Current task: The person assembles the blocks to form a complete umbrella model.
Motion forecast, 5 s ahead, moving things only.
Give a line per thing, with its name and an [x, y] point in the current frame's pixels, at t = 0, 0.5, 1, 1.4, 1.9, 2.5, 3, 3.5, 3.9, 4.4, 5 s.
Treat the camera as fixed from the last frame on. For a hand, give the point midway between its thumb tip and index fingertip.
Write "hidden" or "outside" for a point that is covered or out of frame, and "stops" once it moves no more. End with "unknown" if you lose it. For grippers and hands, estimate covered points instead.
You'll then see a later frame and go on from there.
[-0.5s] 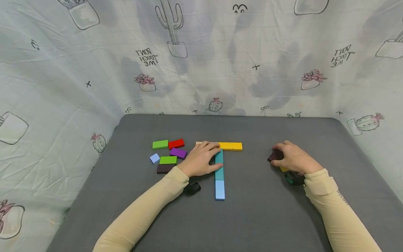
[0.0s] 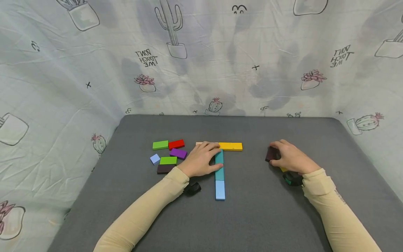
dark brown block: [271, 154] [264, 151] [252, 145] [247, 144] stops
right hand: [269, 154] [262, 151] [251, 145] [246, 144] [244, 143] [243, 142] [243, 142] [243, 142] [243, 143] [243, 143] [262, 141]

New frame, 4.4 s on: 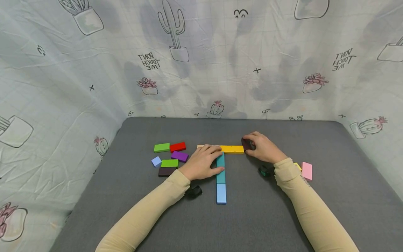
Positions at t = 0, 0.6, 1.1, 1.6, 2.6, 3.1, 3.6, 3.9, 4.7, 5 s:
short yellow block: [297, 167] [297, 167] [290, 169] [287, 168] [284, 166] [283, 165] [267, 142] [253, 130] [236, 130] [235, 132]
right hand: [244, 145] [264, 144] [288, 167] [282, 169] [281, 165] [282, 163] [267, 142] [253, 130] [236, 130] [235, 131]

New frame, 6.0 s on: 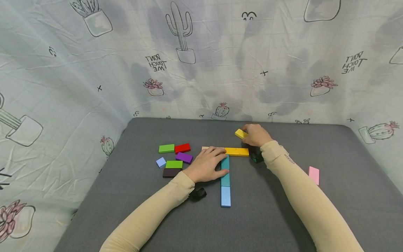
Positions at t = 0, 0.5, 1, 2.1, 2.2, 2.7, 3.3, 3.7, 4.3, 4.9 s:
right hand: [242, 135] [242, 135] [242, 135] [242, 135] [242, 135] [243, 134] [266, 138] [287, 154] [312, 169] [311, 170]

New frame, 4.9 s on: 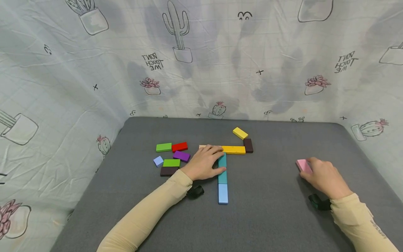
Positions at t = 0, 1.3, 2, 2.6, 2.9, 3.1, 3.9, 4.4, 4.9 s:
pink block: [304, 167] [228, 123] [225, 126] [227, 126] stops
right hand: [305, 167] [229, 124] [226, 127] [229, 127] stops

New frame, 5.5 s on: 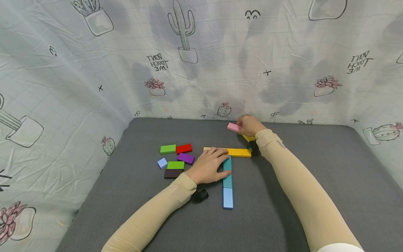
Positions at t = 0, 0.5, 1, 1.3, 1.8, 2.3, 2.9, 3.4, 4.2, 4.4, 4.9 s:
lime green block: [176, 165] [176, 165] [176, 165] [176, 165] [176, 165] [176, 165] [176, 165] [176, 165] [172, 173] [172, 173] [179, 156]
dark brown block: [173, 174] [173, 174] [173, 174] [173, 174] [173, 174] hidden hidden [175, 174] [178, 181] stops
right hand: [237, 129] [237, 129] [245, 119] [251, 129] [248, 146] [242, 152] [223, 165] stops

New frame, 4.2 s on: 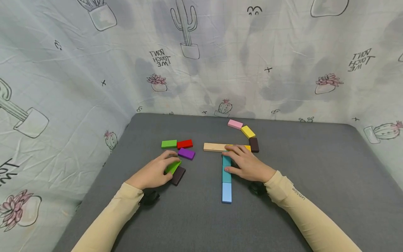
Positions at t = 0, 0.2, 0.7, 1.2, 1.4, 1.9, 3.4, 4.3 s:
lime green block: [173, 167] [173, 168] [179, 152] [199, 138] [199, 139] stops
left hand: [173, 168] [172, 170] [180, 155] [198, 140] [199, 141] [201, 142] [201, 143] [188, 142]

